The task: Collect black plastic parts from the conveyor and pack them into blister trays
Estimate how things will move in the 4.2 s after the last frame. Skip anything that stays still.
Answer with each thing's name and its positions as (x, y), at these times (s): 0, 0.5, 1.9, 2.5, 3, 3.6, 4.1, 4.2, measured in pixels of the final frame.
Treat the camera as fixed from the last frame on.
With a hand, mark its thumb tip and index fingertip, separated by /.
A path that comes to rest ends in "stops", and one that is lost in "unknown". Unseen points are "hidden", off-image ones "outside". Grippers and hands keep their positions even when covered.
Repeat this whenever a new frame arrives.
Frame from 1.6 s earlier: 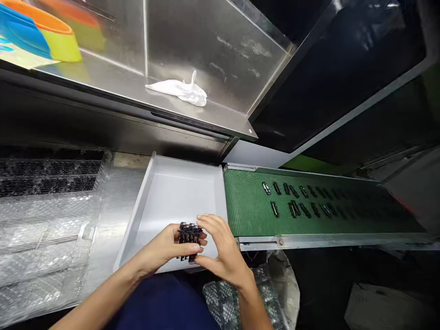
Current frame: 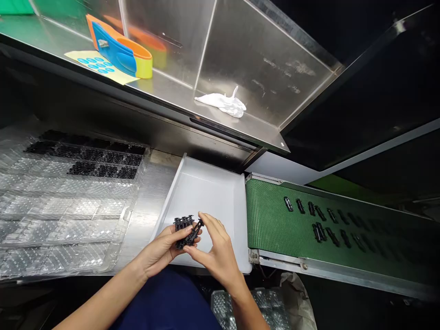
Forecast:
stack of black plastic parts: (184, 232) (192, 230) (198, 223) (166, 245) (151, 251) (123, 234) (55, 228) (51, 227)
left hand: (194, 228)/(196, 226) (199, 228)/(203, 226) (207, 223)/(210, 217) (172, 244)/(182, 235) (159, 249)/(172, 235) (134, 234)/(147, 221) (75, 225)/(88, 211) (71, 222)/(84, 207)
right hand: (185, 250)/(198, 212) (197, 257)/(211, 202) (214, 217)/(212, 207) (171, 270)/(184, 218) (153, 282)/(176, 218) (141, 231)/(150, 208) (59, 219)/(51, 232) (55, 216)/(47, 231)

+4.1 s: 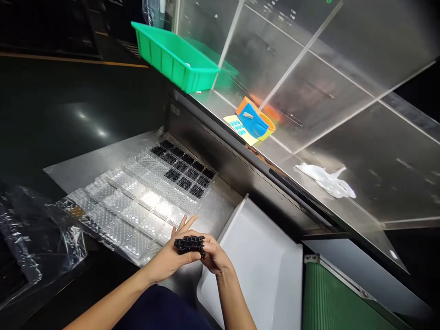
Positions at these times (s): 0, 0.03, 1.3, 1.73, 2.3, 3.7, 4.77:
stack of black plastic parts: (189, 245) (186, 241) (154, 162) hidden hidden hidden hidden
stack of black plastic parts: hidden hidden hidden hidden outside (299, 329) (322, 329)
right hand: (200, 243)/(179, 241) (196, 237)/(176, 238) (143, 169)/(157, 161) (243, 221)/(261, 212) outside outside/(309, 315) outside/(333, 312)

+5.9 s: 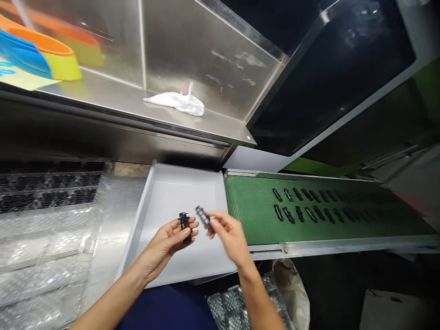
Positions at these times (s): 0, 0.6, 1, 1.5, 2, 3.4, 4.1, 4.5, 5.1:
stack of black plastic parts: (185, 228) (174, 249) (181, 246) (200, 241) (202, 238) (177, 245) (190, 248) (155, 256) (137, 264)
left hand: (192, 228)/(194, 220) (175, 250)/(186, 240) (184, 247)/(193, 238) (207, 239)/(210, 239) (208, 235)/(211, 232) (185, 244)/(190, 235) (201, 246)/(205, 242) (166, 256)/(174, 248) (146, 265)/(157, 257)
right hand: (216, 215)/(210, 209) (170, 278)/(188, 218) (177, 275)/(190, 219) (191, 274)/(200, 219) (274, 183)/(273, 181) (176, 272)/(182, 231) (263, 206)/(260, 205) (174, 250)/(163, 248) (141, 289)/(143, 240)

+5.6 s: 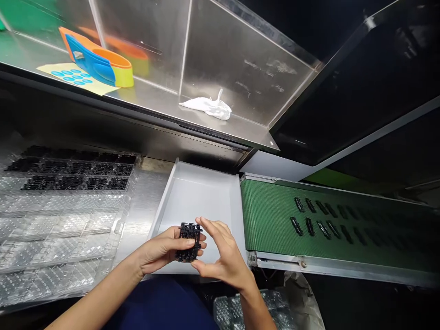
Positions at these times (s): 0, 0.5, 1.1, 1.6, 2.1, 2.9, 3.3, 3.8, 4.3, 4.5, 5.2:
stack of black plastic parts: (188, 242) (219, 236) (206, 242) (139, 256) (161, 256) (220, 241) (199, 225) (131, 240) (10, 257) outside outside
left hand: (195, 243)/(202, 236) (221, 241)/(220, 236) (216, 245)/(217, 237) (169, 242)/(178, 235) (182, 247)/(189, 237) (220, 234)/(220, 228) (209, 223)/(210, 217) (160, 237)/(168, 226) (91, 245)/(118, 228) (74, 243)/(97, 228) outside
right hand: (194, 262)/(201, 219) (236, 234)/(239, 211) (237, 243)/(228, 243) (173, 252)/(172, 218) (176, 273)/(186, 217) (298, 197)/(301, 196) (218, 225)/(213, 214) (165, 257)/(160, 230) (103, 270)/(106, 222) (74, 271)/(93, 220) outside

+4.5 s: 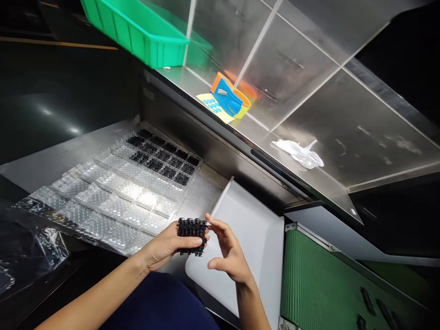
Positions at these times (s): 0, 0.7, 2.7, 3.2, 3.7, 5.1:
stack of black plastic parts: (192, 237) (121, 207) (123, 147) stops
stack of black plastic parts: hidden hidden hidden hidden (331, 315) (261, 270)
left hand: (203, 239)/(207, 229) (115, 194)/(124, 185) (111, 192)/(119, 192) unknown
right hand: (206, 264)/(208, 221) (112, 192)/(100, 202) (158, 188)/(164, 179) (294, 251)/(300, 246) outside/(340, 319) (244, 287)/(287, 253)

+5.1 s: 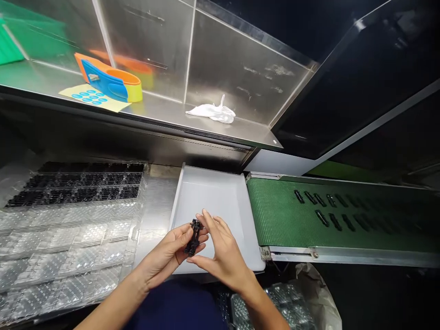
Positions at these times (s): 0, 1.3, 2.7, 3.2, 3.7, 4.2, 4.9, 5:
stack of black plastic parts: (194, 237) (220, 219) (254, 222) (227, 228) (210, 243) (208, 248) (234, 233) (231, 223)
black plastic part: hidden hidden hidden hidden hidden hidden (248, 237) (258, 227)
left hand: (196, 228)/(206, 224) (226, 221)/(227, 216) (260, 219)/(260, 221) (234, 223)/(234, 223) (216, 238)/(216, 237) (214, 247)/(216, 241) (246, 234)/(243, 230) (245, 232)/(241, 222)
right hand: (187, 260)/(205, 209) (222, 241)/(221, 222) (308, 196)/(311, 194) (305, 193)/(307, 193) (220, 261)/(214, 243) (208, 276)/(217, 235) (246, 258)/(250, 218) (258, 243)/(255, 216)

